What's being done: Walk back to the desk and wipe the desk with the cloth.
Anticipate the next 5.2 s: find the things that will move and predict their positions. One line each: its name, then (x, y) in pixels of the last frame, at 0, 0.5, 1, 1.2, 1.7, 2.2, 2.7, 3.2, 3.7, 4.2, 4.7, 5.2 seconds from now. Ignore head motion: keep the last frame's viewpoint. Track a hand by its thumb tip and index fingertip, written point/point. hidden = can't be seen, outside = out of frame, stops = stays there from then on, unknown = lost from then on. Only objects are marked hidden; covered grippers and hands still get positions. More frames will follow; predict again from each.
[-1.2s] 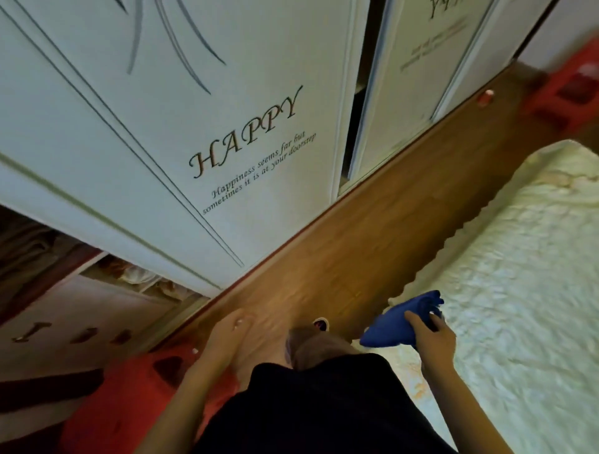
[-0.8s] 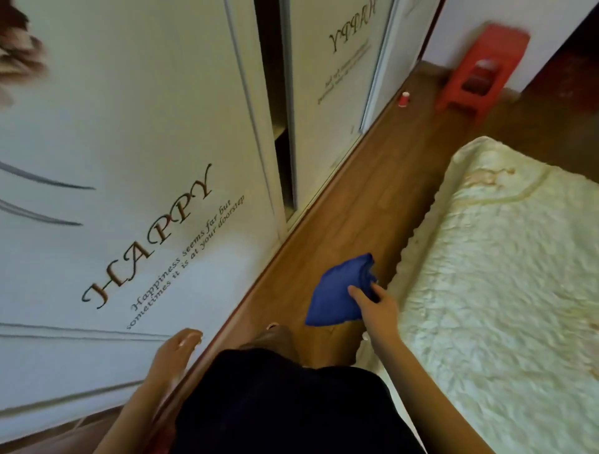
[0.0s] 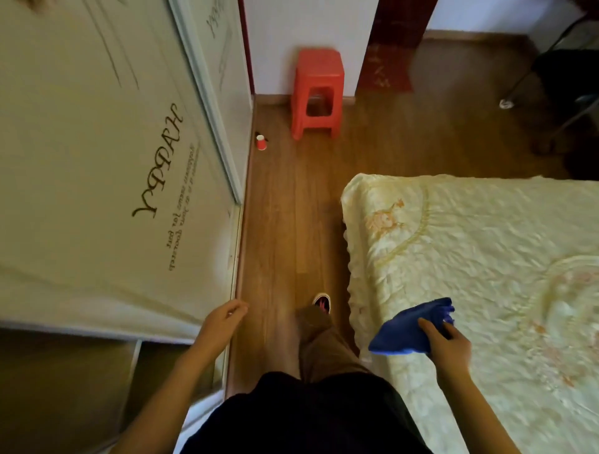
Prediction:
blue cloth: (410, 330) (343, 155) (369, 98) (380, 79) (389, 29) (440, 10) (493, 7) outside outside outside outside outside
left hand: (245, 307)/(251, 309) (231, 206)/(238, 208) (275, 77)/(277, 82) (294, 47)/(298, 51) (311, 36)/(315, 36) (375, 4)/(377, 4) outside outside outside outside outside outside
right hand: (420, 321)/(423, 324) (351, 148)/(353, 157) (374, 88)/(379, 97) (385, 69)/(393, 79) (395, 23)/(396, 29) (447, 6)/(448, 10) outside/(503, 10) outside outside outside outside outside

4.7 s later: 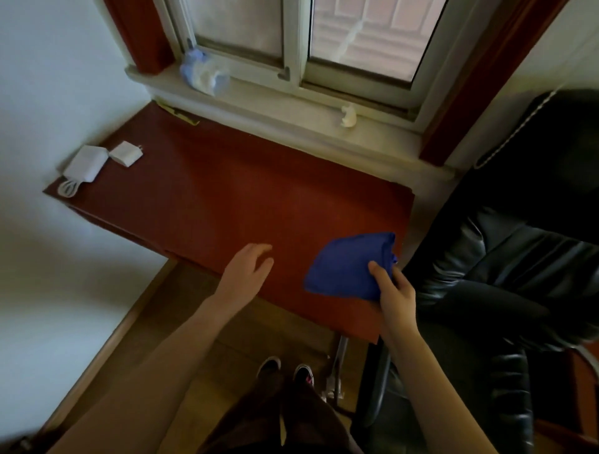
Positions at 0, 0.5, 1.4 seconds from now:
blue cloth: (352, 267) (344, 265) (363, 194)
left hand: (272, 258)/(272, 244) (283, 249)/(285, 230) (283, 248)/(284, 230)
right hand: (367, 262)/(371, 257) (357, 280)/(381, 277) (347, 196)/(359, 184)

